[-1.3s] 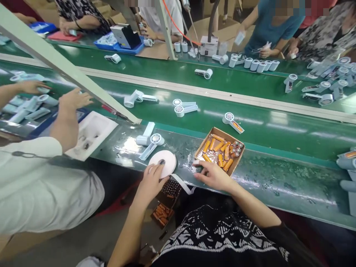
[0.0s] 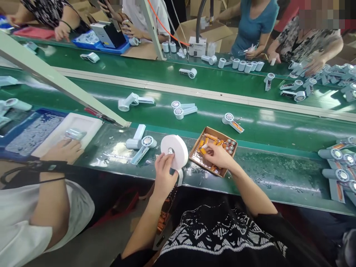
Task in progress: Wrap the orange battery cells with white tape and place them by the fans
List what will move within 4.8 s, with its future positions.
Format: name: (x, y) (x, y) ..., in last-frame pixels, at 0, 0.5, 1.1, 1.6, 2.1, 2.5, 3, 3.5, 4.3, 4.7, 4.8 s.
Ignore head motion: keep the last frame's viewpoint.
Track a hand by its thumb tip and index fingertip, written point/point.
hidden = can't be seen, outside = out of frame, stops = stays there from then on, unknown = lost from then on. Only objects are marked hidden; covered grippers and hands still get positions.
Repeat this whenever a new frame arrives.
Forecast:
white tape roll: (174, 151) (186, 154) (190, 153) (172, 165) (180, 164) (180, 164) (180, 164) (180, 164) (170, 159) (163, 153) (172, 155)
light blue handheld fan: (184, 112) (184, 112) (184, 112) (184, 112) (205, 112) (220, 119) (221, 120) (221, 119) (245, 124) stops
orange battery cell: (208, 151) (211, 151) (219, 144) (271, 124) (278, 153) (274, 137) (233, 118) (225, 122) (230, 124) stops
left hand: (173, 167)/(175, 154) (178, 168)/(189, 157) (195, 164)/(195, 154) (181, 176)/(179, 166) (198, 120)/(199, 117) (207, 123)/(211, 124) (217, 122)/(216, 122) (226, 114)/(224, 113) (164, 170)/(170, 161) (173, 166)/(165, 155) (179, 167)/(173, 157)
right hand: (201, 156)/(201, 152) (209, 155)/(204, 149) (214, 148)/(217, 140) (265, 127)/(276, 116) (272, 157)/(281, 155) (265, 142)/(272, 134) (228, 122)/(228, 117) (221, 126)/(220, 124) (181, 189)/(183, 186) (197, 157)/(200, 153) (200, 149)/(204, 143)

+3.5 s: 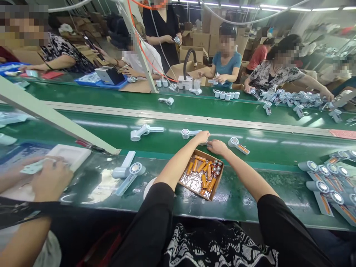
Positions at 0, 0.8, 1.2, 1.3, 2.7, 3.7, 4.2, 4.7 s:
white tape roll: (150, 188) (157, 186) (150, 180) (159, 181) (181, 182) (160, 182) (157, 188) (157, 188)
light blue handheld fan: (207, 142) (228, 144) stops
light blue handheld fan: (190, 133) (190, 133) (190, 133) (190, 133) (190, 133) (190, 133) (216, 135) (207, 141)
orange battery cell: (210, 145) (255, 151) stops
orange battery cell: hidden hidden hidden (190, 166) (199, 175) (252, 141) (252, 163) (232, 151)
left hand: (211, 136)/(209, 136) (149, 200)/(156, 189) (159, 194)/(151, 183) (166, 194)/(159, 183) (172, 194)/(184, 184) (173, 196)/(168, 186) (213, 141)/(214, 137) (203, 146)/(205, 146)
right hand: (208, 148)/(208, 146) (166, 220)/(169, 216) (185, 181)/(188, 177) (188, 172)/(192, 166) (199, 178)/(196, 171) (246, 147)/(254, 142) (250, 165)/(258, 161) (232, 152)/(235, 147)

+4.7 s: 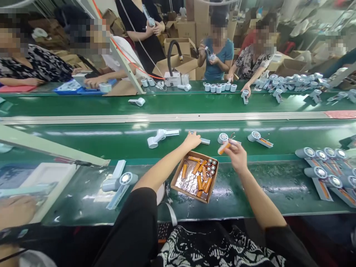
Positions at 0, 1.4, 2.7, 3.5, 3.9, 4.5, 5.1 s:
white tape roll: (159, 194) (159, 194) (151, 193) (126, 189) (155, 187) (164, 189) (167, 191)
light blue handheld fan: (199, 139) (207, 138) (215, 139) (208, 146) stops
orange battery cell: (224, 148) (219, 133) (222, 140) (213, 147) stops
orange battery cell: hidden hidden hidden hidden (185, 165) (187, 177) (193, 167)
left hand: (197, 144)/(199, 143) (210, 139)/(209, 135) (151, 202)/(153, 193) (142, 199)/(137, 191) (161, 199)/(160, 188) (162, 200)/(172, 189) (189, 203)/(185, 190)
right hand: (225, 149)/(228, 143) (218, 134)/(218, 131) (219, 140)/(218, 142) (158, 235)/(166, 234) (179, 173)/(184, 167) (183, 189)/(185, 179) (190, 168)/(196, 159)

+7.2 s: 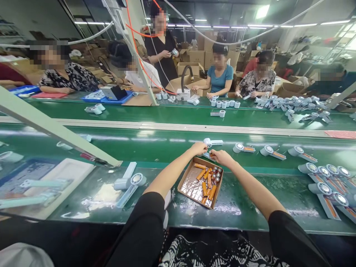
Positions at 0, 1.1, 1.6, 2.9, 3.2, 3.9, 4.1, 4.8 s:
white tape roll: (166, 199) (152, 199) (134, 188) (178, 185) (174, 196) (156, 197) stops
light blue handheld fan: (206, 154) (211, 153) (229, 155) stops
light blue handheld fan: (212, 142) (212, 142) (212, 142) (212, 142) (212, 142) (212, 142) (212, 142) (233, 138)
orange battery cell: (212, 154) (216, 156) (234, 158) stops
orange battery cell: hidden hidden hidden (200, 175) (234, 149) (209, 185) (232, 178) (257, 171)
left hand: (208, 152)/(205, 151) (155, 213)/(156, 200) (153, 198)/(144, 188) (185, 195)/(184, 185) (178, 208)/(177, 197) (210, 189)/(211, 191) (236, 186)/(235, 189) (229, 146)/(230, 141)
right hand: (212, 157)/(210, 155) (203, 162)/(204, 157) (179, 234)/(180, 226) (196, 179)/(200, 170) (223, 155)/(224, 151) (208, 195)/(205, 193) (217, 193)/(215, 183) (250, 176)/(253, 168)

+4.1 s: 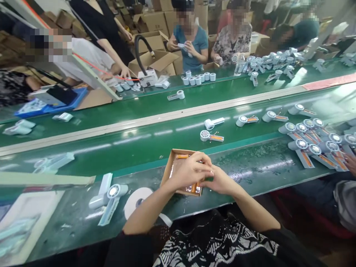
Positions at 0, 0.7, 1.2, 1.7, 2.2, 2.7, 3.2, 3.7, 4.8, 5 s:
white tape roll: (139, 203) (139, 203) (139, 203) (139, 203) (139, 203) (133, 205) (135, 205) (144, 194) (160, 190) (180, 200)
light blue handheld fan: (213, 123) (211, 118) (179, 133) (180, 132) (179, 131) (170, 136) (118, 162) stops
orange battery cell: (205, 169) (231, 156) (208, 142) (194, 127) (195, 131) (195, 132) (215, 126) stops
orange battery cell: hidden hidden hidden hidden hidden hidden hidden (181, 166) (175, 167) (191, 132)
left hand: (213, 173)/(214, 176) (210, 126)/(211, 120) (177, 140)/(181, 137) (184, 134)/(182, 133) (187, 129)/(185, 126) (156, 195)/(155, 187) (131, 221)/(134, 211) (148, 209)/(144, 198) (173, 196)/(163, 189) (178, 210)/(171, 198)
right hand: (200, 182)/(195, 173) (231, 155)/(235, 145) (203, 143)/(202, 135) (189, 128)/(188, 125) (190, 136)/(186, 134) (188, 137)/(187, 137) (152, 237)/(153, 228) (183, 168)/(181, 170) (165, 175)/(176, 158) (183, 142)/(194, 132)

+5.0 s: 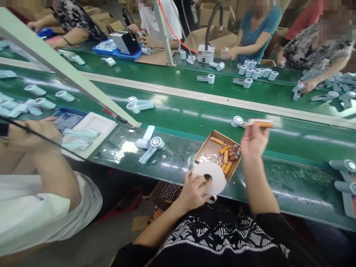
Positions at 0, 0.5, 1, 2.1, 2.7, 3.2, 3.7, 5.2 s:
white tape roll: (209, 179) (171, 168) (171, 168) (171, 168) (171, 168) (171, 168) hidden (165, 154)
light blue handheld fan: (152, 148) (152, 151) (158, 148) (222, 124) (229, 129) (230, 130) (235, 131) (244, 132)
orange battery cell: (260, 124) (248, 146) (258, 153) (259, 142) (262, 147) (241, 129) (239, 135) (250, 136)
left hand: (205, 185)/(203, 173) (148, 163)/(144, 163) (150, 148)/(164, 145) (217, 129)/(221, 126) (220, 130)/(222, 131) (226, 130)/(226, 131) (232, 130)/(231, 130) (175, 164)/(169, 157)
right hand: (249, 130)/(259, 125) (242, 150)/(254, 140) (252, 157)/(261, 148) (255, 146)/(260, 138) (256, 150)/(260, 143) (237, 132)/(238, 127) (237, 137)/(236, 135) (192, 186)/(194, 183)

